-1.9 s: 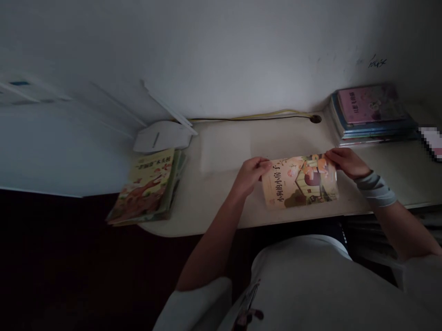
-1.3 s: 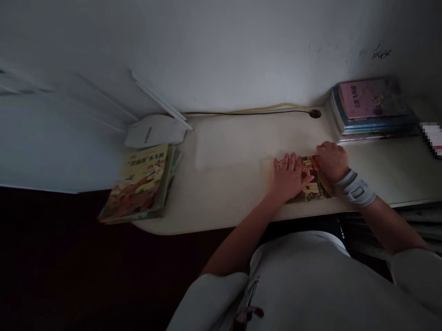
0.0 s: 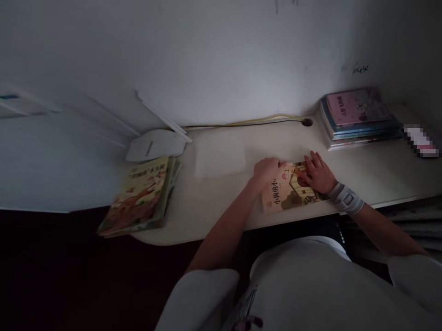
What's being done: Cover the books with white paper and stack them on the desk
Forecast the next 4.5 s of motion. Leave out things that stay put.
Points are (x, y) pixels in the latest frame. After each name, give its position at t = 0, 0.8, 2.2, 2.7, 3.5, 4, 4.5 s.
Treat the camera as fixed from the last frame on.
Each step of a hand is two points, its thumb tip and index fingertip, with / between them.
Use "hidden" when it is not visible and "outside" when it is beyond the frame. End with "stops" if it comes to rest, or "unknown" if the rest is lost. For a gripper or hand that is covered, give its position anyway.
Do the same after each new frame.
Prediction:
peach picture book with a house on the cover: (294, 186) (322, 177) (356, 104) (360, 97) (355, 105) stops
clear plastic book cover: hidden hidden hidden hidden (247, 158) (258, 163) (246, 190)
left hand: (286, 163)/(278, 171) (280, 161)/(270, 149) (336, 109)/(330, 105) (334, 101)/(327, 93) (242, 170)/(236, 164) (233, 167)/(244, 167) unknown
right hand: (299, 175)/(304, 158) (341, 148)/(337, 154) (365, 97)/(365, 100) unknown

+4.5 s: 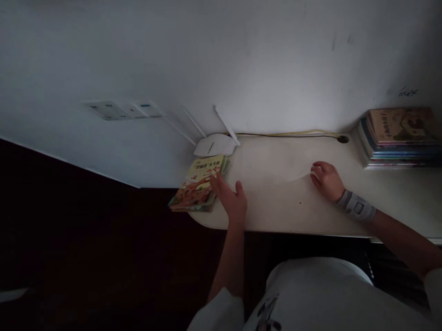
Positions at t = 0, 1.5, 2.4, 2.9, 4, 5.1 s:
yellow picture book with a tree stump on the cover: (198, 182) (198, 182) (201, 183) (227, 168) (311, 176) (313, 176)
clear plastic book cover: (283, 191) (315, 195) (317, 198) stops
right hand: (312, 174)/(310, 170) (349, 212)/(350, 198) (363, 211)/(368, 195) (359, 207)/(364, 188) (319, 196)/(317, 174) (329, 193)/(325, 187)

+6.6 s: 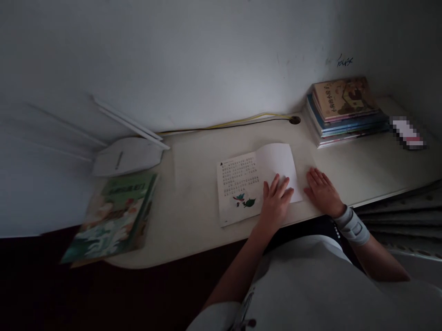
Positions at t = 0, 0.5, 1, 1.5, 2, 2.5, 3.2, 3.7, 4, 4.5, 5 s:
yellow picture book with a tree stump on the cover: (258, 183) (261, 184) (265, 188) (266, 185) (265, 190) (269, 186) (270, 183) (275, 183) stops
left hand: (287, 197)/(293, 193) (295, 198)/(301, 189) (297, 207)/(306, 196) (296, 181)/(293, 167) (293, 160)/(287, 155) (297, 161)/(295, 151) unknown
right hand: (305, 189)/(304, 174) (309, 186)/(307, 173) (306, 189)/(309, 174) (303, 186)/(308, 168) (303, 186)/(308, 168) (303, 187)/(307, 168) (303, 191)/(306, 169) (303, 193)/(307, 169) (279, 210)/(277, 181) (280, 212)/(275, 184) (270, 193)/(269, 167)

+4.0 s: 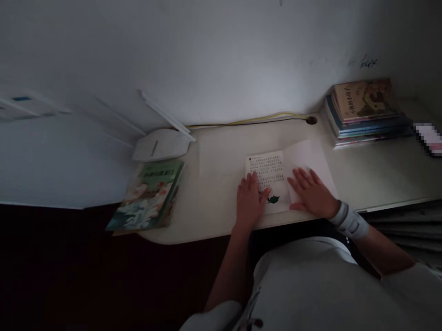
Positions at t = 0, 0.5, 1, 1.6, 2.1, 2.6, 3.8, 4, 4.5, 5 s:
yellow picture book with a tree stump on the cover: (285, 179) (286, 181) (287, 182) (287, 182) (292, 176) (296, 178) stops
left hand: (266, 189)/(255, 174) (257, 190)/(250, 174) (264, 190)/(253, 177) (264, 189)/(250, 178) (263, 189)/(251, 178) (262, 189)/(251, 177) (261, 192)/(252, 182) (260, 192)/(253, 182) (257, 191)/(254, 181) (260, 192)/(253, 181)
right hand: (291, 206)/(291, 178) (292, 207)/(288, 180) (284, 188)/(284, 163) (281, 175)/(284, 156) (278, 192)/(280, 167) (285, 210)/(278, 184) (287, 190)/(287, 167) (296, 180)/(298, 163) (262, 193)/(257, 180) (265, 181)/(260, 171)

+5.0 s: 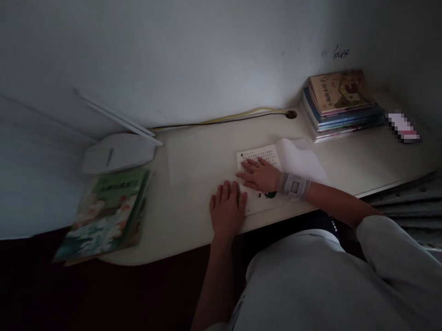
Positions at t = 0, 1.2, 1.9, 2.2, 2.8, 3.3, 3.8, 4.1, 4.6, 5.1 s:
yellow picture book with a tree stump on the cover: (280, 177) (285, 177) (297, 168) (295, 168) (295, 170) (297, 172) (289, 174) (286, 178) (288, 175) (289, 175)
clear plastic book cover: (272, 178) (276, 180) (281, 179) (283, 179) (288, 178) (283, 178) (279, 178) (279, 180) (281, 178) (282, 177)
left hand: (243, 193)/(235, 183) (245, 184)/(236, 172) (313, 164)/(300, 137) (311, 160)/(298, 137) (283, 172)/(283, 180) (267, 185)/(250, 169) (269, 189)/(248, 170) (268, 189)/(249, 173) (266, 190)/(249, 173) (261, 198)/(259, 197)
right hand: (247, 182)/(241, 172) (276, 176)/(275, 160) (305, 149)/(299, 128) unknown

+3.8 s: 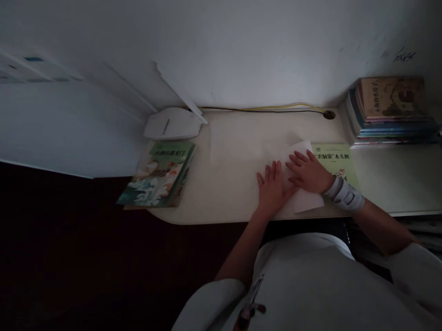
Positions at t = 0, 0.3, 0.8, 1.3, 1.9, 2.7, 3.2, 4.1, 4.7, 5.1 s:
yellow picture book with a tree stump on the cover: (319, 175) (317, 177) (319, 176) (320, 176) (318, 174) (312, 175) (315, 175) (312, 176) (315, 177) (324, 182)
clear plastic book cover: (308, 177) (308, 178) (309, 177) (311, 176) (311, 176) (309, 176) (310, 176) (308, 177) (310, 176) (339, 178)
left hand: (296, 185)/(279, 162) (295, 184)/(280, 165) (292, 185)/(279, 165) (287, 192)/(285, 190) (287, 196)/(286, 200) (299, 200)/(290, 177) (301, 204)/(307, 187) (301, 209)/(304, 198) (264, 168)/(264, 173) (358, 166)/(352, 139)
right hand: (290, 179)/(286, 165) (297, 208)/(292, 181) (299, 193)/(295, 177) (294, 203)/(295, 178) (290, 199)/(291, 179) (295, 169)/(295, 152) (298, 170)/(296, 150) (291, 176)/(291, 159) (313, 161)/(311, 146) (333, 186)/(322, 171)

